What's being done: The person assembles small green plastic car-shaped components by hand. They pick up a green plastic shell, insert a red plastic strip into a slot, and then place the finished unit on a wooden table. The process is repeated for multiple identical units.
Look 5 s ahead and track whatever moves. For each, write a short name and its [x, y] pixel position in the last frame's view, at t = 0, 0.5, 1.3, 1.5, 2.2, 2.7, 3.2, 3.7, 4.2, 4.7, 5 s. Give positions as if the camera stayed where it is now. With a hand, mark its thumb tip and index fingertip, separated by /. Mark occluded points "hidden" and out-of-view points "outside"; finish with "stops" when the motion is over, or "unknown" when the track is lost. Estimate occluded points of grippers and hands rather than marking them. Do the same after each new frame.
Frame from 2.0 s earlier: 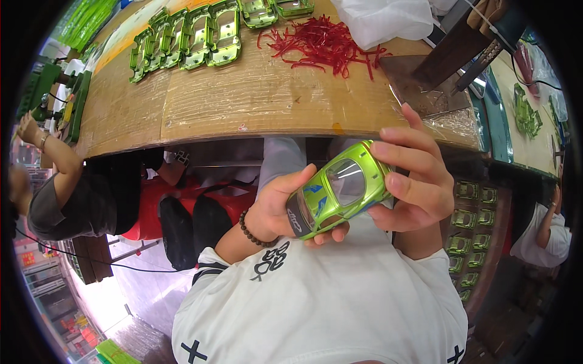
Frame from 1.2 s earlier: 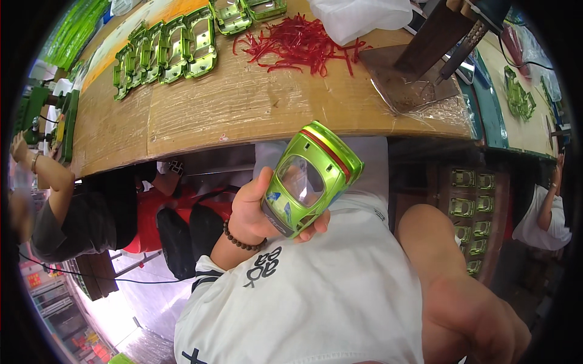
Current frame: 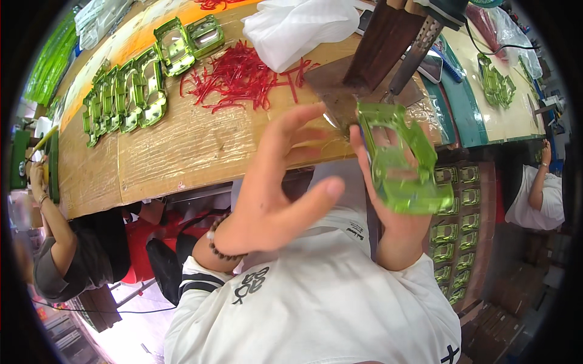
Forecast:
green toy car shell: [403, 158] [416, 149] [423, 146] [421, 149] [419, 143] [431, 147] [434, 145] [453, 156] [495, 83] hidden hidden
green toy car shell: hidden hidden hidden hidden hidden hidden hidden hidden [73, 135] [94, 118] [88, 151]
left hand: [338, 189]/[319, 110] [342, 165]/[329, 80] [346, 190]/[339, 98] [342, 188]/[343, 102] [360, 175]/[353, 91] [371, 184]/[366, 93] [371, 187]/[369, 90] [320, 131]/[306, 72] [223, 117]/[212, 92] [94, 110]/[91, 117] [88, 147]/[80, 153]
right hand: [428, 132]/[390, 108] [426, 110]/[377, 100] [434, 111]/[375, 103] [436, 113]/[373, 108] [445, 107]/[397, 101] [458, 114]/[407, 97] [457, 115]/[405, 95] [480, 136]/[446, 114] [491, 77]/[495, 70] [425, 157]/[431, 157] [272, 95]/[277, 90]

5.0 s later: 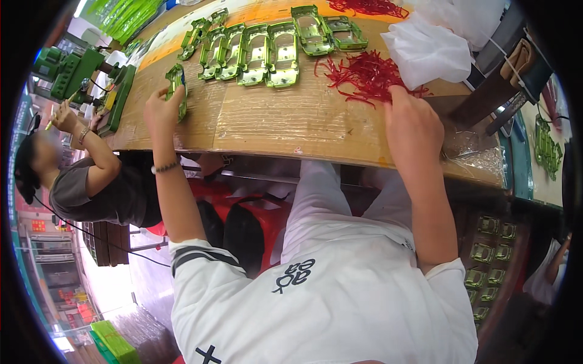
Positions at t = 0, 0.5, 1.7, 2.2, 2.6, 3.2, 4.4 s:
green toy car shell: [177, 91] [296, 161] [375, 221] [378, 229] [390, 196] [489, 177] [507, 152]
red plastic strip: hidden [382, 107] [422, 217] [420, 229] [414, 190] hidden hidden
left hand: [180, 87]/[165, 90] [283, 186]/[266, 126] [344, 211]/[386, 196] [351, 208]/[396, 220] [369, 210]/[374, 162] [436, 187]/[437, 128] [463, 174]/[453, 118]
right hand: [395, 106]/[398, 103] [398, 111]/[398, 102] [419, 250]/[437, 209] [416, 261]/[415, 226] [395, 230]/[421, 184] [481, 172]/[469, 151] [495, 164]/[483, 145]

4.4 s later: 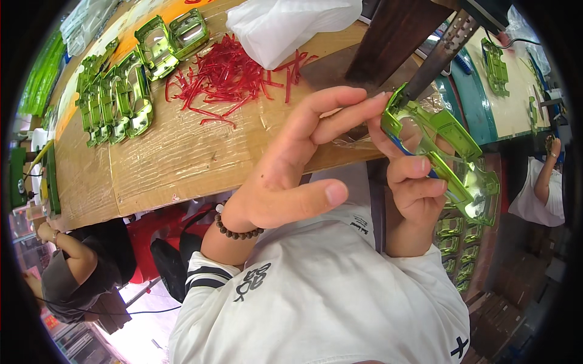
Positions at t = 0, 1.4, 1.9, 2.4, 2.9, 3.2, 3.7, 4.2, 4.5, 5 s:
green toy car shell: [441, 155] [447, 160] [436, 164] [476, 59] [492, 59] hidden hidden hidden hidden hidden
green toy car shell: hidden hidden hidden hidden hidden [96, 90] [77, 159] [170, 207] [258, 223] [260, 223]
red plastic strip: hidden hidden hidden hidden hidden hidden [221, 120] [241, 187] [271, 217] [291, 206]
left hand: [357, 193]/[347, 83] [374, 195]/[370, 79] [347, 175]/[329, 61] [334, 162]/[316, 63] [80, 93]/[79, 84] [83, 87]/[86, 91] [83, 171]/[70, 170] [182, 231]/[143, 179] [264, 260]/[259, 183] [279, 258]/[268, 182]
right hand: [436, 120]/[408, 106] [463, 126]/[425, 95] [468, 136]/[424, 110] [483, 55]/[488, 53] [502, 56]/[514, 58] [499, 163]/[506, 164] [244, 127]/[240, 118] [252, 183]/[226, 172] [282, 212]/[257, 207] [292, 236]/[300, 197]

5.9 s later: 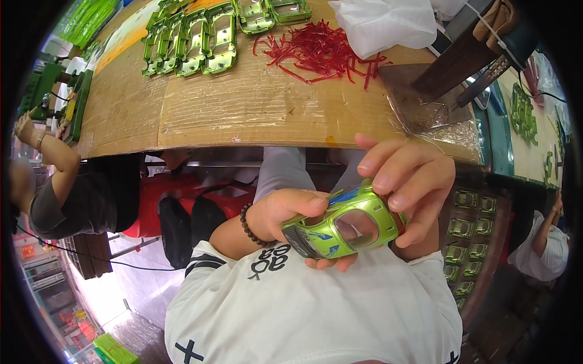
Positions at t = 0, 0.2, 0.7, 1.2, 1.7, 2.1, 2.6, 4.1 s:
green toy car shell: [344, 223] [346, 234] [337, 215] [406, 196] [466, 149] [472, 154] [474, 156] [470, 164]
red plastic strip: [401, 217] [400, 234] [383, 193] hidden hidden hidden hidden hidden
left hand: [316, 198]/[361, 241] [320, 208]/[365, 249] [314, 213]/[365, 218] [362, 271]/[390, 157] [418, 133]/[418, 90] [402, 147]/[423, 104] [405, 159]/[431, 115] [406, 163]/[414, 82]
right hand: [396, 251]/[395, 216] [398, 258]/[395, 229] [379, 239]/[384, 208] [439, 174]/[419, 144] [460, 132]/[439, 111] [465, 128]/[437, 108] [467, 132]/[437, 107] [483, 136]/[453, 114]

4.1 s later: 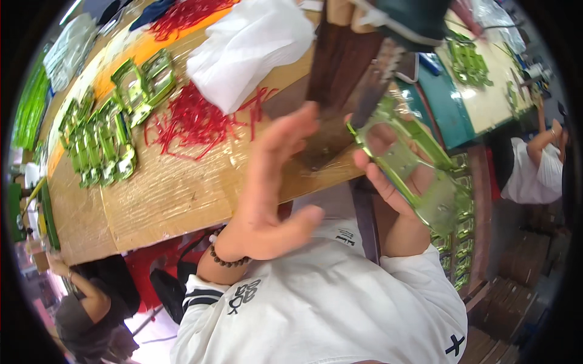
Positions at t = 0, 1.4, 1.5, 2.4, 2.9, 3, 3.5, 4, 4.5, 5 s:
green toy car shell: [410, 164] [465, 48] [456, 48] hidden hidden hidden hidden hidden hidden hidden
green toy car shell: hidden [65, 133] [63, 135] [80, 230] [157, 250] [165, 250] [201, 253] [213, 260] [210, 248] [215, 265]
red plastic strip: hidden hidden hidden [217, 156] [214, 197] [214, 207] [215, 262] [213, 251] [223, 235] [226, 254]
left hand: [316, 213]/[296, 114] [72, 145]/[73, 138] [67, 135]/[65, 132] [88, 236]/[82, 235] [181, 266]/[157, 247] [192, 266]/[166, 248] [225, 271]/[197, 250] [235, 277]/[209, 251] [236, 261]/[200, 247] [241, 264]/[199, 265]
right hand: [421, 119]/[371, 115] [471, 44]/[469, 33] [472, 47]/[476, 40] [244, 189]/[224, 168] [241, 211]/[217, 177] [245, 214]/[222, 191] [217, 252]/[202, 223] [223, 250]/[216, 229] [235, 251]/[219, 229] [239, 271]/[219, 236]

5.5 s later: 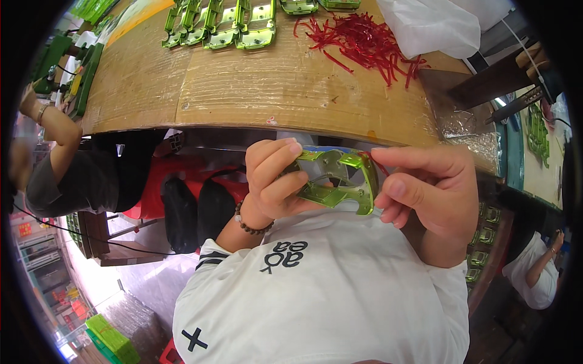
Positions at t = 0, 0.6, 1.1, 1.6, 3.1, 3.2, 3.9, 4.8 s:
green toy car shell: [332, 178] [332, 184] [335, 180] [331, 136] [301, 129] [300, 126] [332, 135] [344, 155]
red plastic strip: [380, 167] [375, 171] [386, 188] [356, 132] [345, 176] [344, 176] [349, 209] [372, 149]
left hand: [337, 189]/[303, 175] [338, 196]/[302, 179] [341, 199]/[314, 169] [334, 179]/[352, 164] [327, 184]/[330, 174] [326, 182]/[330, 173] [338, 191]/[349, 187] [349, 189]/[358, 184]
right hand: [391, 177]/[374, 151] [390, 184]/[372, 161] [379, 164]/[372, 158] [391, 128]/[372, 117] [367, 169]/[356, 170] [365, 174]/[355, 172] [360, 217]/[354, 199] [382, 159]/[378, 126]

